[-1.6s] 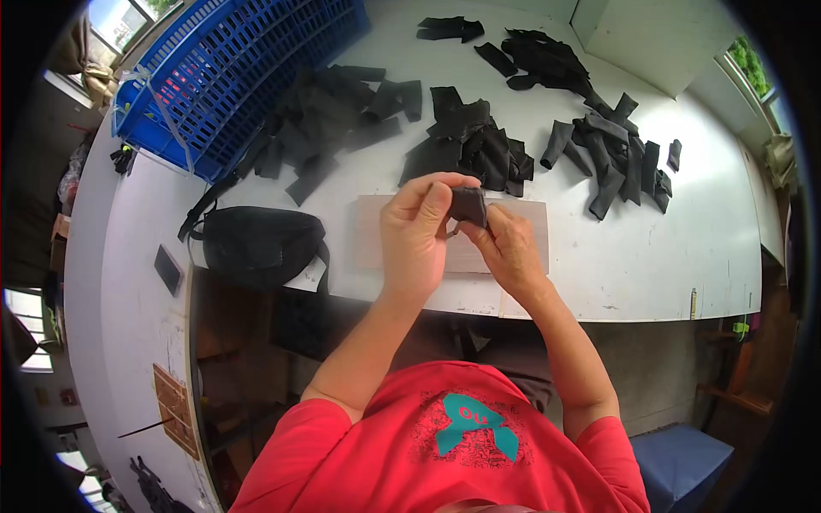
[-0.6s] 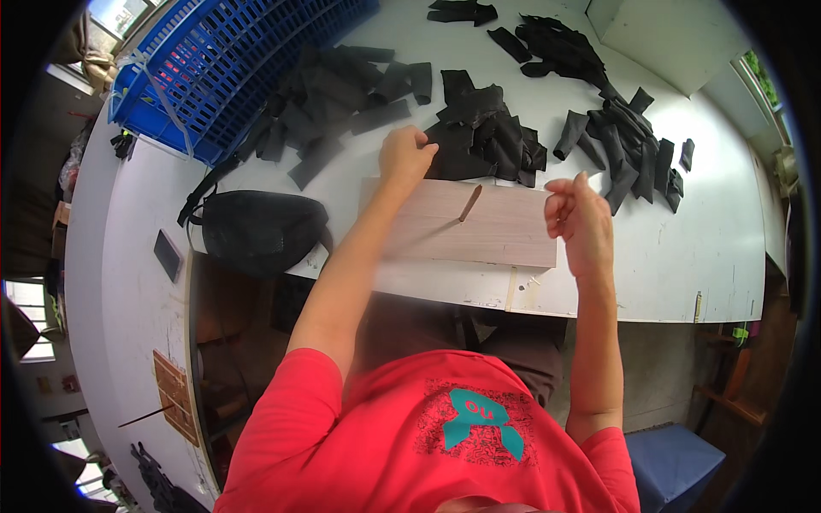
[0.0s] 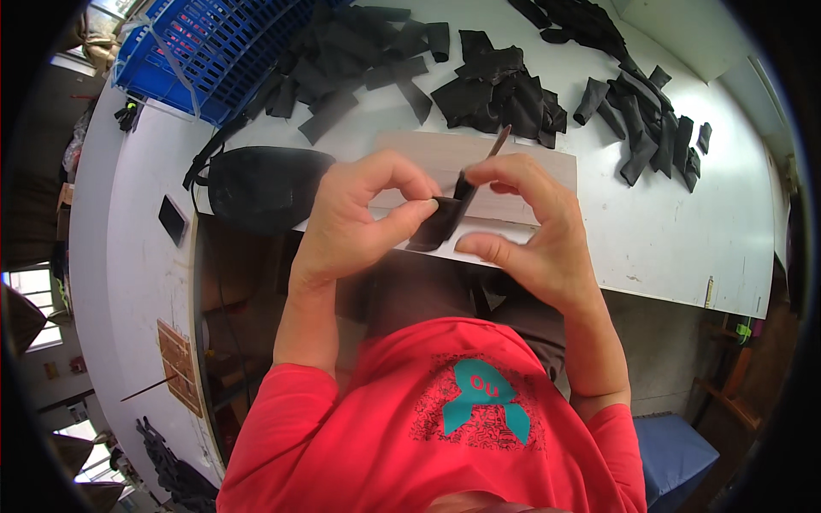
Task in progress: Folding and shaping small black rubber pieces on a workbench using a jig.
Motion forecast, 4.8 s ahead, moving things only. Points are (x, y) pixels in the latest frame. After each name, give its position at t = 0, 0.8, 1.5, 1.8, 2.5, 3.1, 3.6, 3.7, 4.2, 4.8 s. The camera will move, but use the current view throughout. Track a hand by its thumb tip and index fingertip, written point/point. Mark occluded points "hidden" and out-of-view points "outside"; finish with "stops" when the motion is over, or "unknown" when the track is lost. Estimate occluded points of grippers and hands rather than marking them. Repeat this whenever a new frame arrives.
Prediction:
black rubber sleeve piece: (443, 218) (504, 263) (490, 206) (493, 188) (504, 257) (505, 179) (487, 149) (490, 127) (498, 147) (486, 133)
left hand: (424, 208)/(419, 199) (498, 239)/(495, 235) (485, 216)/(488, 217) (493, 227)/(488, 207) (493, 291)/(529, 237) (485, 173)/(484, 137) (462, 133)/(478, 127) (461, 113)/(475, 104) (489, 142)/(483, 118) (501, 133)/(502, 122)
right hand: (466, 227)/(481, 189) (515, 245)/(518, 243) (497, 233)/(506, 221) (507, 225)/(509, 223) (519, 229)/(511, 238) (528, 158)/(521, 178) (504, 138)/(502, 161) (507, 126)/(505, 150) (510, 149)/(503, 166) (483, 165)/(504, 169)

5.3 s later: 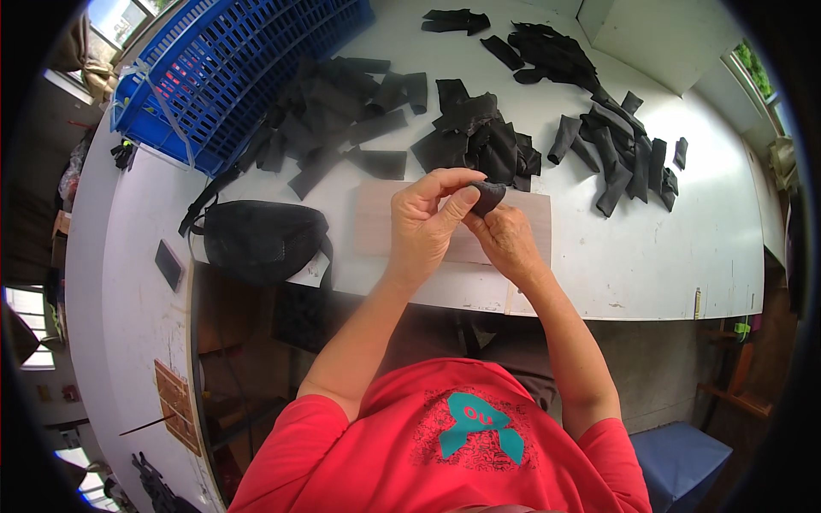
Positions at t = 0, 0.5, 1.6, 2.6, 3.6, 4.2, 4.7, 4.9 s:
black rubber sleeve piece: (486, 196) (451, 197) hidden hidden hidden hidden hidden hidden
black rubber sleeve piece: hidden hidden (415, 179) (491, 275) (463, 269) (476, 266) (448, 241) (410, 228)
left hand: (480, 196)/(478, 177) (421, 189)/(430, 180) (376, 188)/(368, 177) (460, 288)/(459, 285) (438, 273)/(439, 265) (470, 285)/(465, 266) (423, 231)/(429, 185) (384, 224)/(433, 125)
right hand: (465, 218)/(474, 219) (452, 220)/(470, 222) (454, 273)/(438, 273) (486, 275)/(475, 284) (462, 284)/(462, 295) (490, 269)/(494, 273) (468, 221)/(470, 240) (437, 198)/(451, 223)

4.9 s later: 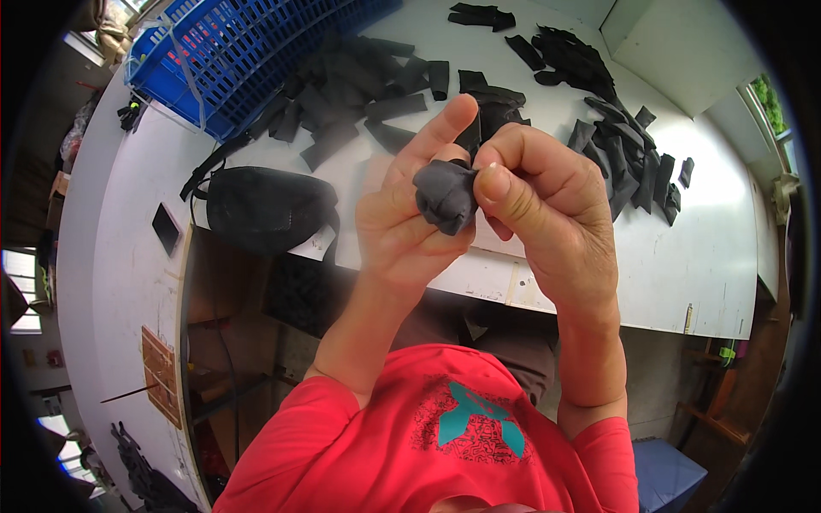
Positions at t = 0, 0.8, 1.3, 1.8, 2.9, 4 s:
black rubber sleeve piece: (445, 195) (472, 179) (483, 167) (496, 166) (473, 176) hidden
black rubber sleeve piece: (390, 137) (390, 137) (390, 137) (390, 137) (390, 137) (405, 130)
left hand: (420, 189)/(472, 102) (454, 173)/(458, 170) (477, 174)/(481, 162) (501, 183)/(499, 174) (441, 156)/(454, 154) (385, 132)/(381, 139)
right hand: (482, 165)/(486, 194) (483, 178)/(480, 194) (494, 187)/(500, 171) (482, 190)/(491, 194) (468, 201)/(488, 215) (460, 270)/(455, 282)

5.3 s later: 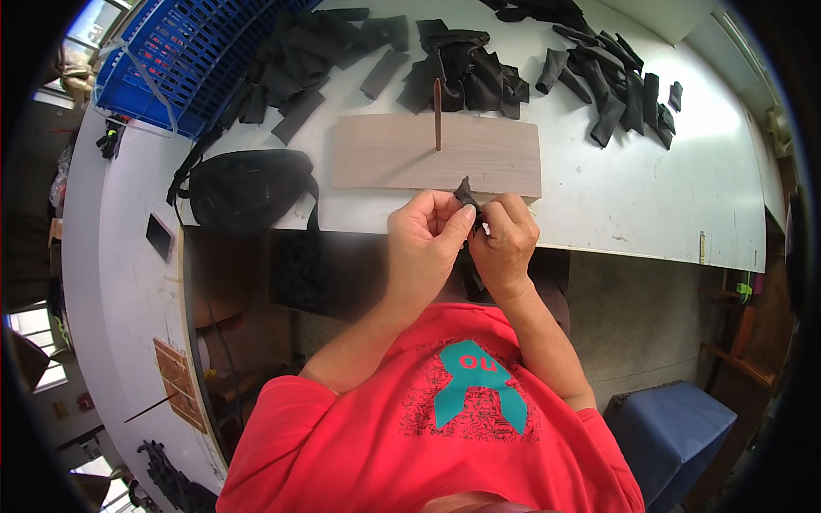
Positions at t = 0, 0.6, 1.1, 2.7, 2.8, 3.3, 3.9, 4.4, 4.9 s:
black rubber sleeve piece: (468, 203) (474, 213) (467, 217) (465, 204) (466, 201) (461, 241) (460, 102) (442, 122) (415, 108)
left hand: (473, 208)/(468, 210) (456, 205)/(454, 211) (464, 212)/(455, 223) (453, 210)/(449, 197) (449, 209)/(446, 195) (455, 242)/(476, 203) (415, 87)/(443, 57) (426, 118)/(433, 110) (399, 111)/(396, 105)
right hand: (481, 217)/(481, 211) (465, 227)/(483, 229) (470, 230)/(481, 227) (476, 213)/(473, 220) (477, 213)/(473, 220) (480, 205)/(475, 210) (460, 63)/(462, 94) (449, 114)/(452, 134) (437, 139)/(459, 128)

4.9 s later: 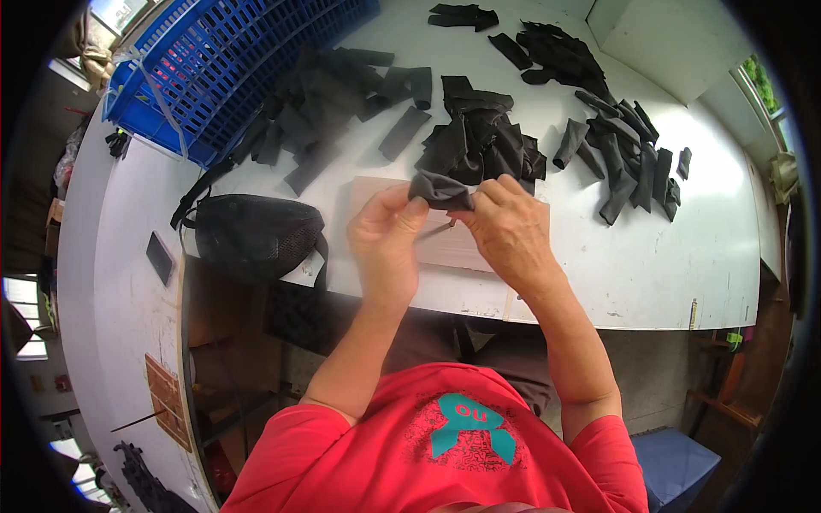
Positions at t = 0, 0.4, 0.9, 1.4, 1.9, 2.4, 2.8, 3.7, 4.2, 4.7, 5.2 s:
black rubber sleeve piece: (441, 191) (481, 205) (472, 200) (454, 207) (650, 103) hidden hidden hidden hidden hidden hidden
black rubber sleeve piece: hidden hidden hidden hidden hidden (420, 143) (468, 262) (508, 305) (516, 297) (515, 293) (481, 278)
left hand: (427, 201)/(425, 193) (495, 219)/(487, 212) (454, 191)/(464, 177) (419, 193)/(435, 185) (426, 142)/(419, 133) (411, 152)/(401, 152) (460, 275)/(446, 261) (476, 318)/(481, 305) (475, 318)/(478, 303) (479, 315)/(481, 308) (467, 294)/(464, 292)
right hand: (456, 220)/(479, 211) (464, 222)/(473, 222) (458, 218)/(473, 214) (449, 221)/(467, 223) (643, 117)/(611, 124) (506, 269)/(492, 272) (477, 286)/(462, 269) (522, 291)/(505, 292) (510, 303)/(500, 301) (507, 296)/(495, 305) (494, 300)/(509, 284)

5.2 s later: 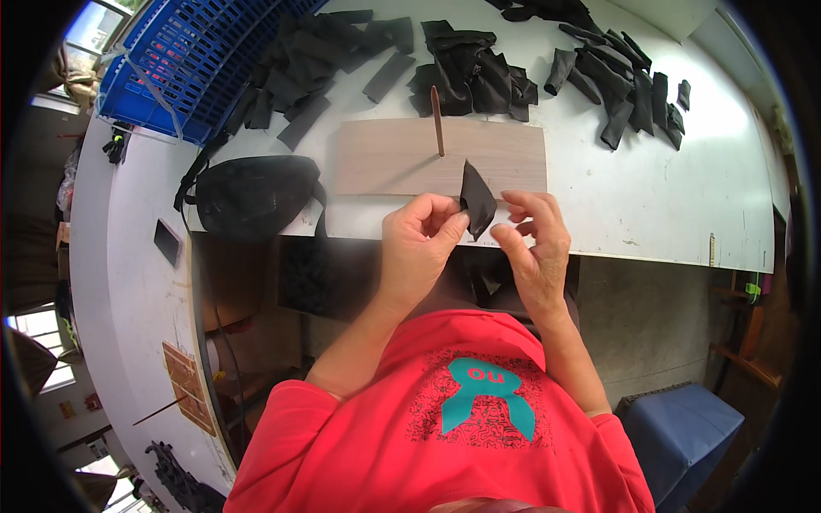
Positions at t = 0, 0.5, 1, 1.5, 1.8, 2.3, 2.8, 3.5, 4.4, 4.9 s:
black rubber sleeve piece: (476, 200) (469, 194) (470, 225) (458, 187) (416, 181) (444, 132) (434, 123) (463, 122) hidden hidden
left hand: (463, 219)/(460, 217) (450, 229)/(443, 205) (446, 244)/(452, 206) (450, 182)/(445, 170) (385, 118)/(420, 82) (424, 123)/(424, 105) (415, 127)/(416, 118) (438, 108)/(442, 97) (411, 64)/(400, 50) (398, 56)/(394, 60)
right hand: (493, 222)/(508, 205) (477, 222)/(477, 217) (475, 211)/(472, 223) (475, 179)/(477, 186) (438, 95)/(445, 127) (456, 124)/(456, 144) (442, 148)/(459, 141) (444, 150)/(457, 153) (617, 113)/(580, 115) (519, 198)/(499, 217)

